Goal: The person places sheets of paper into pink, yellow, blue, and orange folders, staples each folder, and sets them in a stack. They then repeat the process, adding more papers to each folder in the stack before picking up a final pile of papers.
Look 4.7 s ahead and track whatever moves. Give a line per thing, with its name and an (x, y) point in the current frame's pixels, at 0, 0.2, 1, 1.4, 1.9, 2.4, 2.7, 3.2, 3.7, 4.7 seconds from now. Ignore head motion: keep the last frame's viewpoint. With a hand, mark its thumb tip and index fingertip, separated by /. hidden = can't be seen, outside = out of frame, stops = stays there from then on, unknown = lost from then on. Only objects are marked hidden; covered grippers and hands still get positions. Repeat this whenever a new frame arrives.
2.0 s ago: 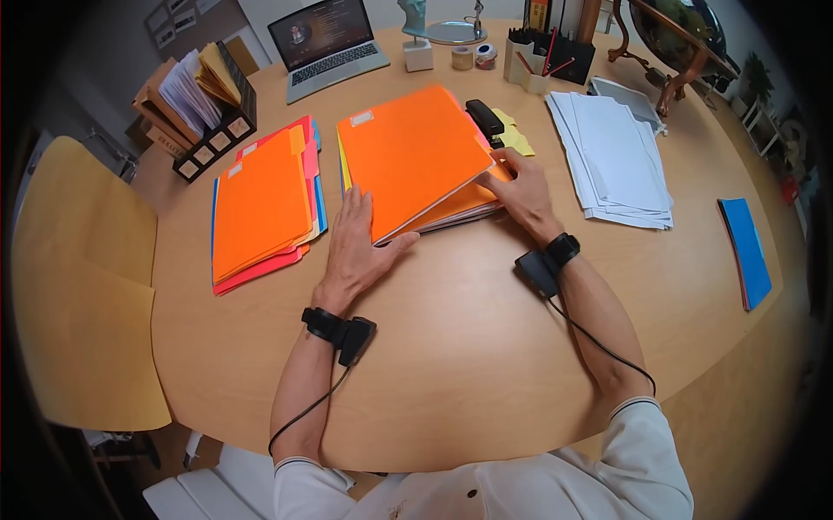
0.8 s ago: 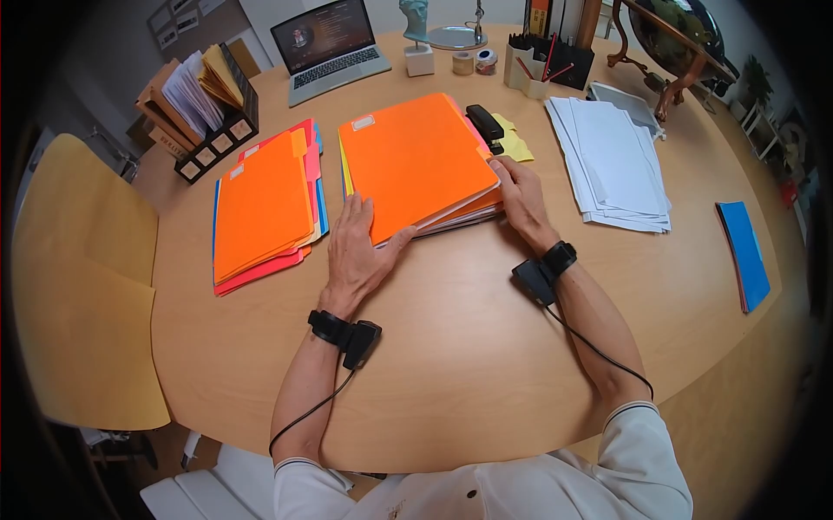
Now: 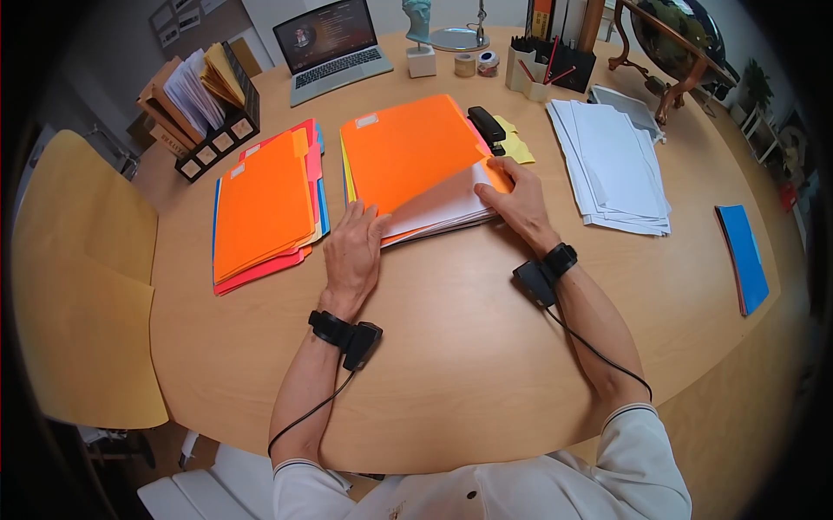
orange file folder: (410, 155) (410, 153) (383, 143) (348, 159) (344, 167) (354, 170) (355, 170) (364, 168) stops
white paper sheets: (440, 204) (440, 208) (432, 166) (422, 162) (426, 163) (433, 161) (449, 153) (513, 136) (573, 145) (604, 151)
left hand: (380, 217)/(374, 206) (380, 217)/(373, 203) (370, 219)/(368, 209) (356, 211)/(358, 219) (351, 211)/(353, 224) stops
right hand: (482, 186)/(490, 166) (482, 190)/(492, 163) (488, 190)/(494, 160) (497, 187)/(497, 158) (487, 186)/(497, 156) (504, 181)/(499, 160) (520, 175)/(511, 167) (568, 162)/(565, 157) (615, 168)/(615, 170) (641, 188)/(638, 188)

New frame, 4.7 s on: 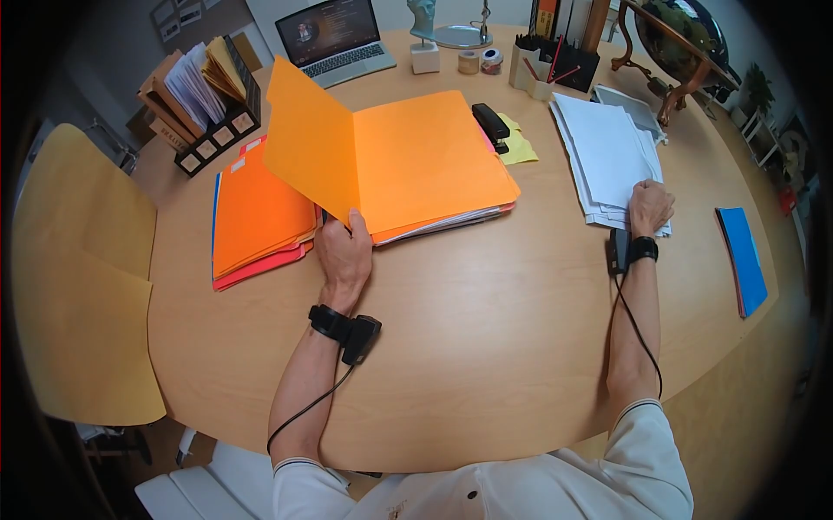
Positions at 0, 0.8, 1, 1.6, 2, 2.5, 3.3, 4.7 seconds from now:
orange file folder: (374, 162) (401, 161) (407, 157) (411, 162) (308, 159) (277, 190) (252, 226) (252, 226)
left hand: (353, 209)/(355, 221) (345, 199)/(332, 182) (357, 204)/(336, 184) (363, 208)/(344, 189) (264, 209)/(258, 204) (221, 228)/(211, 225) (413, 232)/(381, 195) (387, 224)/(374, 196)
right hand: (643, 189)/(640, 188) (541, 163)/(537, 152) (501, 181)/(500, 173) (497, 184)/(500, 172) (504, 181)/(502, 169) (506, 182)/(502, 169) (501, 187)/(498, 171) (480, 196)/(492, 165)

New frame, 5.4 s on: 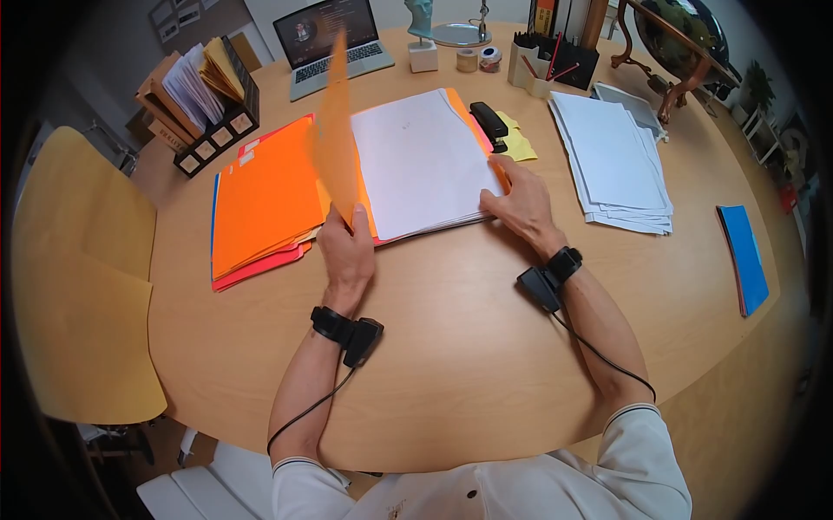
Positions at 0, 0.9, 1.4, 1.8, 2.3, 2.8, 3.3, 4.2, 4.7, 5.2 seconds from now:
orange file folder: (349, 153) (349, 167) (357, 167) (359, 166) (357, 167) (393, 166) (406, 161) (324, 158) (265, 191) (270, 193)
white paper sheets: (424, 161) (437, 157) (484, 128) (561, 140) (608, 148) stops
left hand: (359, 207)/(357, 215) (349, 208)/(348, 227) (348, 211)/(348, 223) (350, 211)/(349, 219) (347, 213)/(349, 219) (341, 204)/(332, 185) (355, 218)/(345, 191) (274, 209)/(265, 198) (212, 245)/(202, 237) (241, 217)/(218, 209)
right hand: (486, 194)/(494, 162) (513, 182)/(508, 148) (549, 163)/(537, 146) (606, 169)/(602, 165) (642, 189)/(636, 186) (642, 168)/(639, 151) (496, 173)/(503, 159) (496, 178)/(498, 165) unknown

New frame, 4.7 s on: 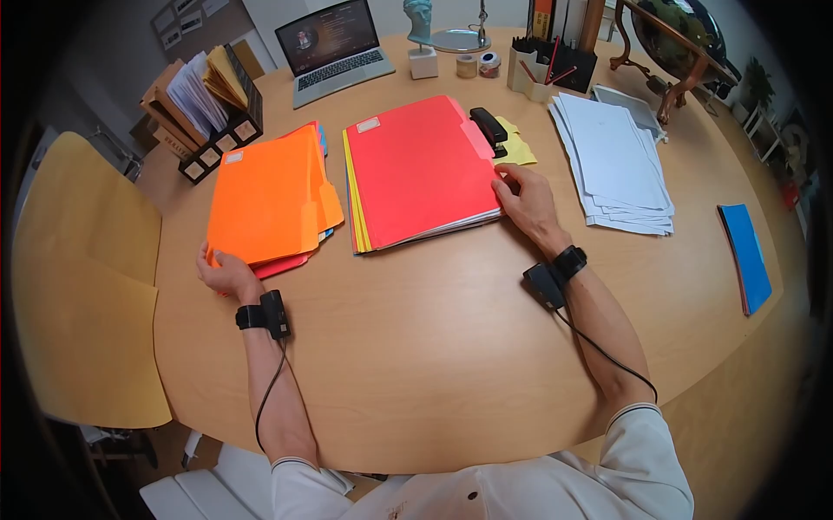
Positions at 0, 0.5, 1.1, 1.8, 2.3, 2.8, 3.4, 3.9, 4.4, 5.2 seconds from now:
pink file folder: (422, 168) (422, 168) (422, 168) (421, 161) (411, 152) (346, 163) (347, 176) (346, 175) (353, 174) (365, 172)
white paper sheets: hidden hidden hidden (459, 211) (441, 198) (421, 164) (428, 167) (428, 168) (440, 166) (521, 112)
left hand: (217, 251)/(208, 243) (245, 222)/(224, 215) (414, 245)/(380, 199) (410, 238)/(376, 198) (382, 223)/(370, 201) (361, 217)/(362, 227) (357, 222)/(356, 236) stops

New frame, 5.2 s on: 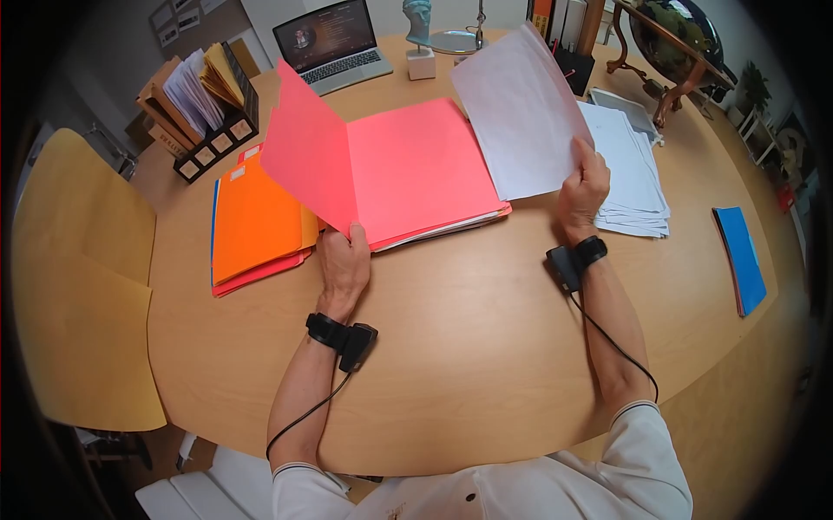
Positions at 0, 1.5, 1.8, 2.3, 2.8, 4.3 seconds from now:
pink file folder: (366, 173) (371, 169) (407, 166) (410, 167) (386, 163) (252, 249)
white paper sheets: (521, 114) (611, 155) stops
left hand: (353, 220)/(352, 238) (349, 218)/(347, 227) (343, 212)/(338, 192) (373, 224)/(361, 200) (321, 211)/(318, 201) (415, 238)/(376, 201)
right hand: (579, 166)/(573, 140) (651, 184)/(645, 173) (613, 156)/(608, 142) (489, 190)/(492, 175) (490, 191)/(494, 175) (498, 183)/(494, 171)

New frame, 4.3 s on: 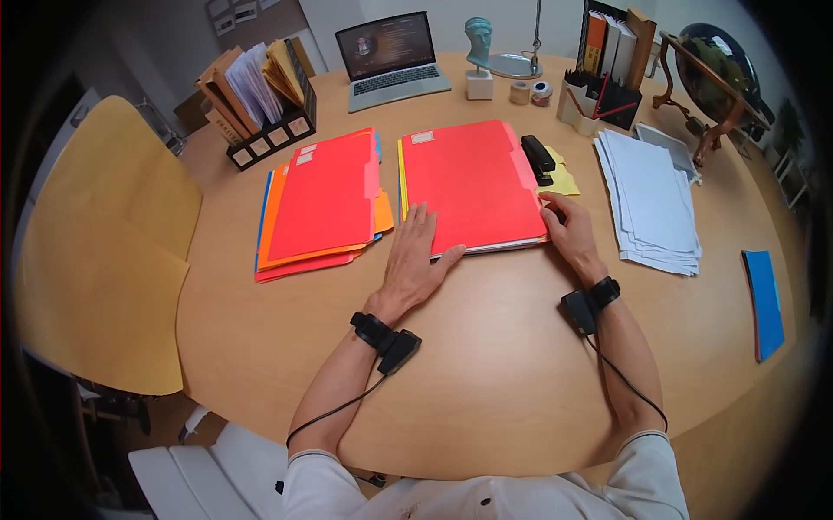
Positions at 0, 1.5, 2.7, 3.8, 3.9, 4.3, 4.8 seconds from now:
pink file folder: (471, 186) (397, 181) (401, 190) stops
left hand: (463, 252)/(430, 212) (395, 219)/(397, 224) (384, 223)/(394, 234) (391, 223)/(400, 233) stops
right hand: (545, 209)/(542, 197) (522, 229)/(540, 193) (536, 226)/(545, 190) (540, 218)/(542, 201) (530, 220)/(542, 206) (513, 230)/(542, 218) (523, 223)/(541, 225)

